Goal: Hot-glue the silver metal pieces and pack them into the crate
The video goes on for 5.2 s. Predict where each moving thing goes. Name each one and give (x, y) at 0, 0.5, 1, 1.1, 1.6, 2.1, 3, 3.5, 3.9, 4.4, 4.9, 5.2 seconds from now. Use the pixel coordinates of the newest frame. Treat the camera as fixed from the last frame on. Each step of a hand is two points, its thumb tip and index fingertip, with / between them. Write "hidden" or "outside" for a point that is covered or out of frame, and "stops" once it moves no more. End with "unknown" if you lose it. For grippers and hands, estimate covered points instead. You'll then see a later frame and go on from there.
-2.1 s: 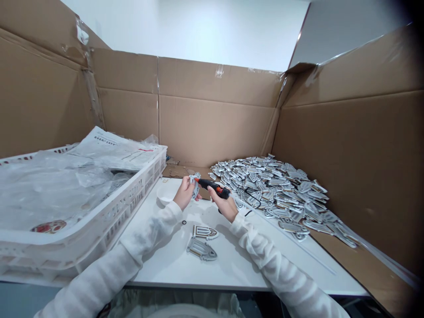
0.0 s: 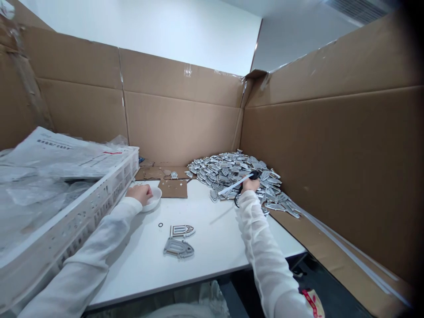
black and orange hot glue gun: (252, 176) (252, 179) (241, 170) (239, 169) (189, 182) (194, 179) (194, 180) (187, 185) (189, 184) (197, 178) (194, 180) (187, 185)
silver metal piece: (182, 231) (182, 231) (186, 220) (185, 211) (175, 194) (182, 190) (179, 191) (176, 192) (176, 192) (183, 191) (170, 184) (167, 185)
left hand: (151, 194)/(149, 196) (189, 226)/(183, 225) (189, 224)/(184, 221) (188, 210)/(183, 209) (175, 189)/(179, 190) (177, 191)/(181, 194) (173, 192)/(172, 202) (173, 196)/(172, 204) (173, 197)/(174, 203) (178, 191)/(174, 190) (169, 184)/(172, 187) (167, 185)/(171, 187)

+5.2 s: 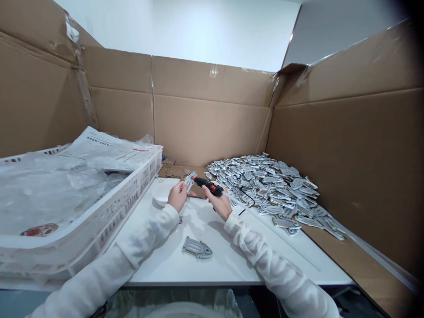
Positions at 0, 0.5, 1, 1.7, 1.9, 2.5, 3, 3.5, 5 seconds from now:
black and orange hot glue gun: (209, 185) (207, 187) (208, 188) (217, 182) (220, 178) (210, 186) (208, 188) (208, 188) (233, 176)
silver metal piece: (188, 183) (189, 183) (189, 183) (181, 176) (187, 176) (190, 188) (190, 189) (189, 189) (195, 188)
left hand: (189, 183)/(192, 186) (188, 183)/(192, 187) (188, 183)/(191, 186) (181, 178)/(180, 180) (186, 178)/(183, 180) (192, 181)/(191, 184) (190, 180)/(190, 183) (190, 180)/(190, 183) (194, 186)/(193, 188)
right hand: (205, 187)/(205, 194) (203, 188)/(206, 195) (203, 188)/(206, 196) (211, 182)/(212, 192) (217, 178)/(214, 188) (206, 185)/(206, 192) (205, 188)/(208, 197) (205, 187)/(209, 197) (221, 177)/(225, 181)

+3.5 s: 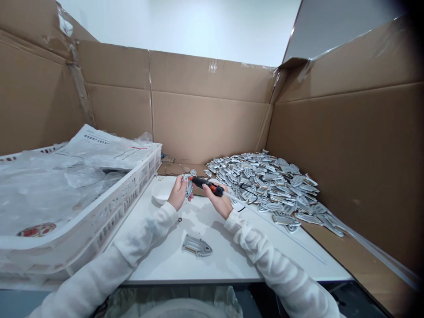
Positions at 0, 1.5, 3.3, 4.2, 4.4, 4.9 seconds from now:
black and orange hot glue gun: (207, 185) (232, 173) (279, 183) (208, 182) (205, 184) (204, 185)
silver metal piece: (197, 246) (197, 246) (199, 201) (196, 194) stops
left hand: (189, 177)/(188, 180) (193, 183)/(192, 185) (207, 199)/(203, 199) unknown
right hand: (204, 185)/(208, 195) (220, 174)/(224, 178) (272, 176)/(272, 176) (202, 185)/(204, 189) (199, 188)/(201, 190) (198, 189)/(200, 190)

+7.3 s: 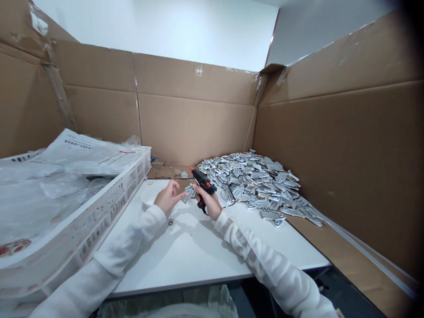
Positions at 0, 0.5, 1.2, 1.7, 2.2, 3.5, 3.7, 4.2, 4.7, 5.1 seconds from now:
black and orange hot glue gun: (203, 181) (200, 184) (197, 187) (198, 187) (199, 187) (205, 181) (203, 183) (196, 189) stops
silver metal piece: (189, 193) (176, 182) (179, 181) (179, 182) (179, 182) (179, 187) stops
left hand: (188, 193)/(180, 190) (179, 180)/(175, 186) (182, 181)/(178, 187) (182, 181)/(177, 187) (182, 181)/(177, 187) (180, 181)/(177, 181) (178, 179)/(175, 181) (180, 183)/(177, 182) stops

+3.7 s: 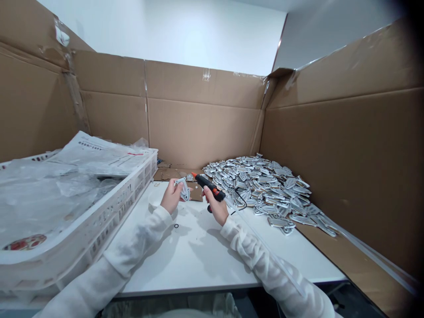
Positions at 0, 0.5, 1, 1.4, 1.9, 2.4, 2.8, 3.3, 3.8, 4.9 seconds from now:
black and orange hot glue gun: (209, 186) (202, 192) (202, 191) (203, 191) (202, 191) (203, 191) (202, 191) (209, 186) (209, 183) (245, 176)
silver metal piece: (184, 189) (184, 192) (185, 191) (185, 191) (185, 191) (185, 191) (185, 191) (185, 190) (193, 193) hidden
left hand: (185, 181)/(182, 183) (186, 186)/(183, 184) (186, 185)/(184, 184) (186, 186)/(184, 184) (186, 186)/(184, 184) (187, 185)/(184, 184) (186, 186)/(184, 184) (185, 187)/(184, 184) (191, 195)/(193, 198) (190, 196)/(192, 198)
right hand: (206, 188)/(203, 196) (199, 192)/(200, 200) (200, 190)/(200, 201) (200, 191)/(200, 202) (200, 190)/(203, 204) (200, 190)/(203, 203) (200, 191)/(202, 202) (205, 187)/(204, 194) (202, 189)/(201, 195) (237, 181)/(238, 180)

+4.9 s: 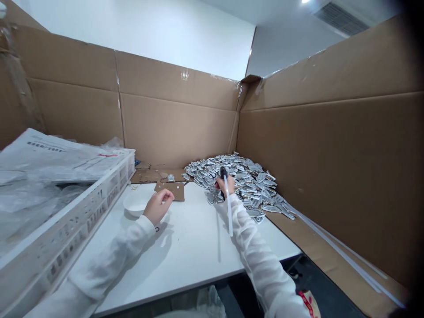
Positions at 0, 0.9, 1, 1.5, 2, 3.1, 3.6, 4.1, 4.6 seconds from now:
black and orange hot glue gun: (223, 174) (215, 181) (215, 181) (192, 191) (192, 195) (195, 193) (192, 180) (191, 182) (184, 186)
right hand: (217, 179)/(218, 178) (212, 187)/(211, 184) (211, 186)/(211, 184) (194, 198)/(195, 194) (194, 200)/(195, 197) (197, 198)/(200, 196) (185, 186)/(185, 191) (184, 188)/(180, 192) (177, 193)/(171, 193)

